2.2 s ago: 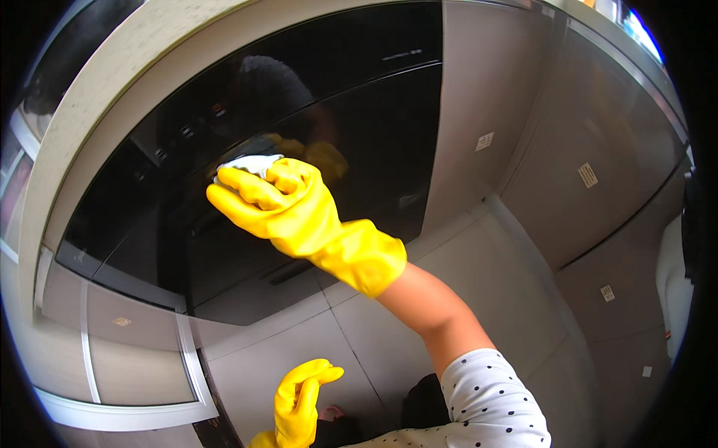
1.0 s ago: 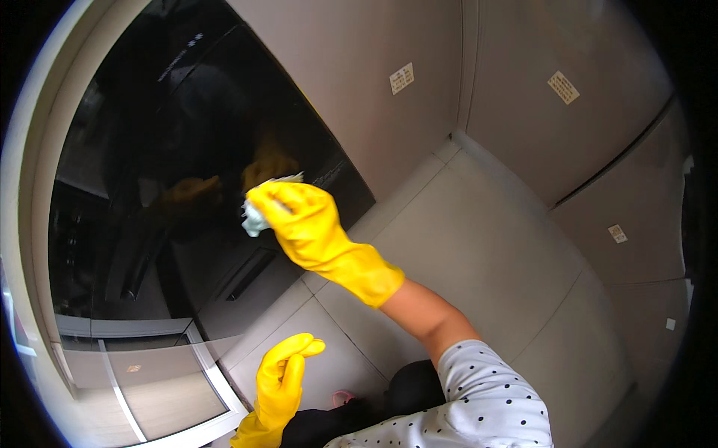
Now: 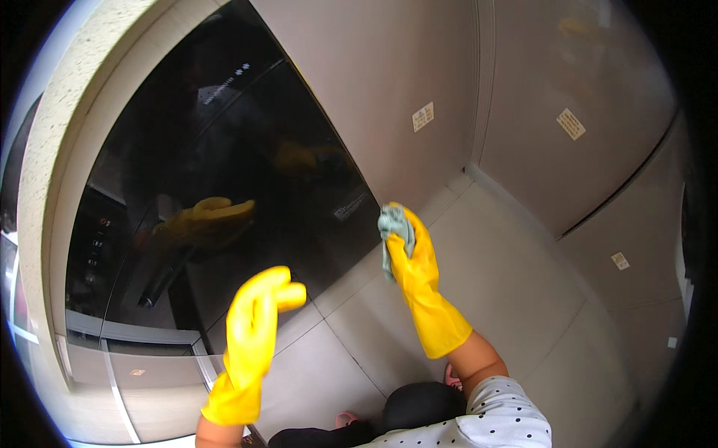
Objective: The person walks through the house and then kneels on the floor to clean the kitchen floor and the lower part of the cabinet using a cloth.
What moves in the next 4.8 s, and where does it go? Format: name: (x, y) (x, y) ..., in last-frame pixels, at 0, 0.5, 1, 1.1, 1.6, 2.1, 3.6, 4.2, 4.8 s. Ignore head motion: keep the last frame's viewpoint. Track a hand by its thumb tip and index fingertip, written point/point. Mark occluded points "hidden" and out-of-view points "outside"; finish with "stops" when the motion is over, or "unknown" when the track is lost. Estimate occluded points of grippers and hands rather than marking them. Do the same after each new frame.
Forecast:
light green cleaning cloth: (394, 233) (401, 260) (407, 252) (411, 258) (428, 270) (433, 271) (124, 377) (131, 424) (148, 413)
black glass dish drawer: (202, 202) (202, 202) (202, 202) (202, 202) (199, 241) (231, 294) (235, 324) (252, 352) (297, 327)
left hand: (270, 295)/(282, 278) (265, 150)/(299, 143) (196, 304)/(217, 291) (187, 304)/(209, 288) (153, 277)/(166, 271) (180, 346)/(188, 330) (227, 385)/(233, 367) (243, 393)/(258, 379) (294, 381)/(313, 357)
right hand: (389, 232)/(393, 207) (394, 254)/(402, 235) (403, 243)/(403, 225) (414, 250)/(409, 234) (432, 258)/(423, 250) (430, 258)/(427, 247) (121, 384)/(119, 358) (126, 420)/(131, 410) (149, 422)/(146, 398)

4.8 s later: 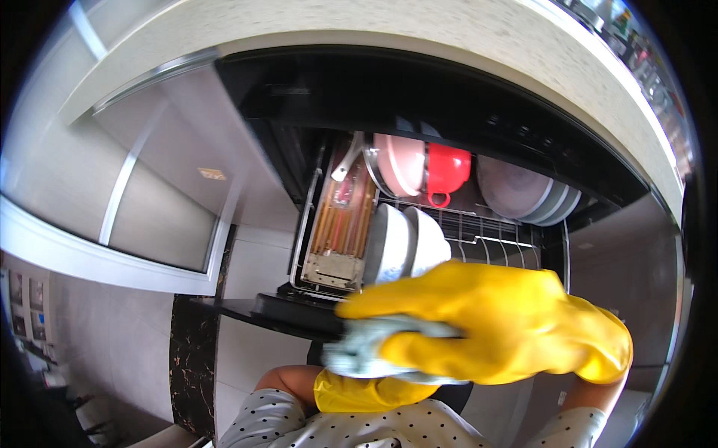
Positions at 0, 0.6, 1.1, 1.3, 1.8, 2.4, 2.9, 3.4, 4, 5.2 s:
light green cleaning cloth: (376, 344) (560, 323) (615, 311) (622, 316) (592, 343) (532, 343) (414, 292) (384, 263) (397, 283) (428, 280)
black glass dish drawer: (421, 291) (427, 299) (444, 311) (453, 307) (455, 265) (447, 149) (448, 164) stops
left hand: (429, 341)/(461, 334) (422, 356)/(446, 338) (404, 377)/(413, 345) (399, 373)/(408, 349) (413, 292)/(434, 292) (410, 174)/(413, 164) (341, 293)/(343, 285) (365, 306)/(368, 303) (359, 307)/(361, 304) (335, 327)/(339, 322)
right hand: (398, 365)/(369, 315) (567, 315)/(553, 299) (623, 296)/(616, 293) (637, 300)/(621, 299) (604, 334)/(595, 322) (542, 334)/(532, 325) (413, 296)/(421, 286) (390, 263)/(389, 254) (380, 288)/(380, 275) (435, 283)/(435, 279)

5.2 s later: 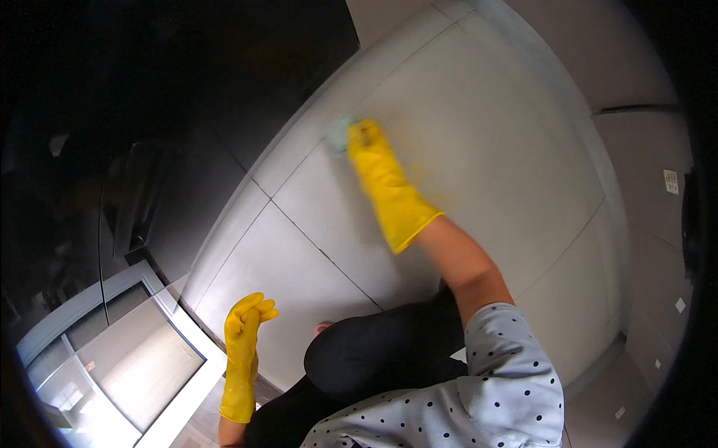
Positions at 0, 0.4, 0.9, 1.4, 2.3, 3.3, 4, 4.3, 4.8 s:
light green cleaning cloth: (341, 134) (242, 198) (235, 205) (232, 209) (246, 201) (250, 189) (313, 77) (393, 15) (385, 30)
left hand: (254, 309)/(259, 297) (258, 315)/(264, 302) (279, 304)/(280, 288) (300, 297)/(274, 262) (343, 283)/(297, 242) (336, 265)/(315, 209) (369, 204)/(336, 135) (372, 215)/(334, 142) (365, 225)/(344, 154)
right hand: (349, 131)/(353, 124) (248, 204)/(243, 190) (241, 205)/(243, 190) (218, 209)/(225, 197) (256, 187)/(260, 185) (250, 183)/(253, 176) (314, 69)/(329, 60) (386, 16)/(394, 16) (314, 117)/(306, 104)

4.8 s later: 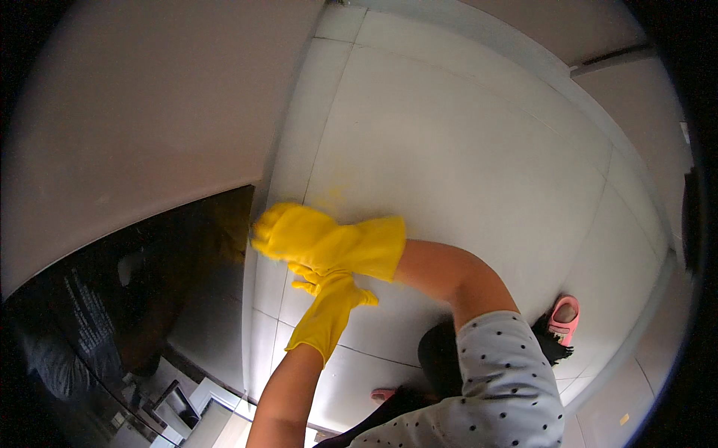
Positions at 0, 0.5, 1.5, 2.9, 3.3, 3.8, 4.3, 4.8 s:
light green cleaning cloth: (298, 100) (298, 125) (287, 128) (351, 72) (375, 70) (326, 156) (384, 210) (385, 204)
right hand: (277, 241)/(264, 232) (303, 122)/(294, 113) (313, 132)/(292, 122) (359, 84)/(355, 72) (386, 81)/(375, 63) (336, 182)/(317, 171) (416, 225)/(398, 206) (410, 224)/(392, 207)

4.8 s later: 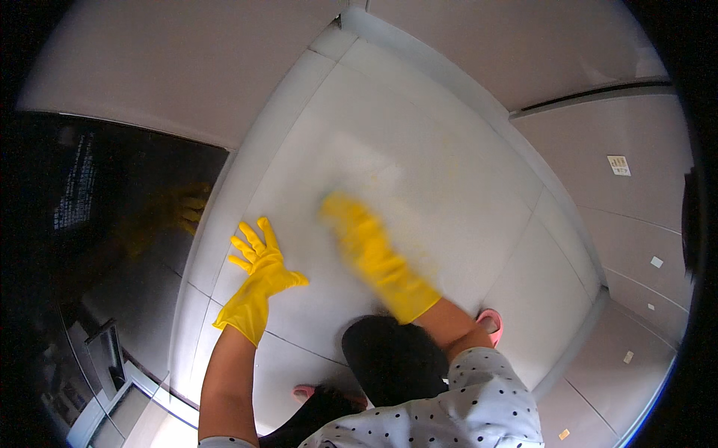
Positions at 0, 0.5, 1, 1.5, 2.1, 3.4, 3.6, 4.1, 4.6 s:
light green cleaning cloth: (329, 199) (369, 231) (333, 146) (285, 77) (394, 71) (302, 53) (308, 50) (313, 47) (410, 84)
left hand: (307, 283)/(259, 221) (306, 284)/(257, 222) (333, 245)/(264, 196) (334, 247)/(262, 196) stops
right hand: (347, 221)/(334, 202) (383, 258)/(367, 246) (355, 157)/(347, 134) (298, 88)/(290, 74) (403, 79)/(404, 67) (320, 61)/(322, 40) (319, 58)/(320, 35) (327, 45)/(326, 33) (415, 86)/(409, 72)

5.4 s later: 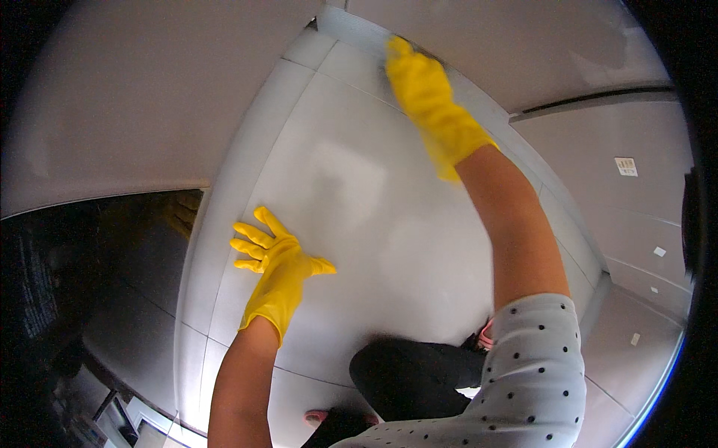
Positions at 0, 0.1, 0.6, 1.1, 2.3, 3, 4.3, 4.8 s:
light green cleaning cloth: (420, 53) (379, 34) (470, 164) (437, 175) (329, 55) (505, 143) (466, 134) (535, 173)
left hand: (333, 268)/(254, 212) (333, 268)/(253, 214) (329, 267)/(253, 211) (330, 269)/(254, 210) (330, 271)/(253, 216) (329, 271)/(251, 215) (321, 272)/(248, 214) (307, 273)/(244, 209)
right hand: (394, 58)/(399, 52) (357, 38)/(362, 30) (479, 146)/(476, 130) (433, 203)/(425, 184) (343, 41)/(349, 30) (514, 142)/(510, 133) (480, 128)/(475, 118) (545, 168)/(540, 161)

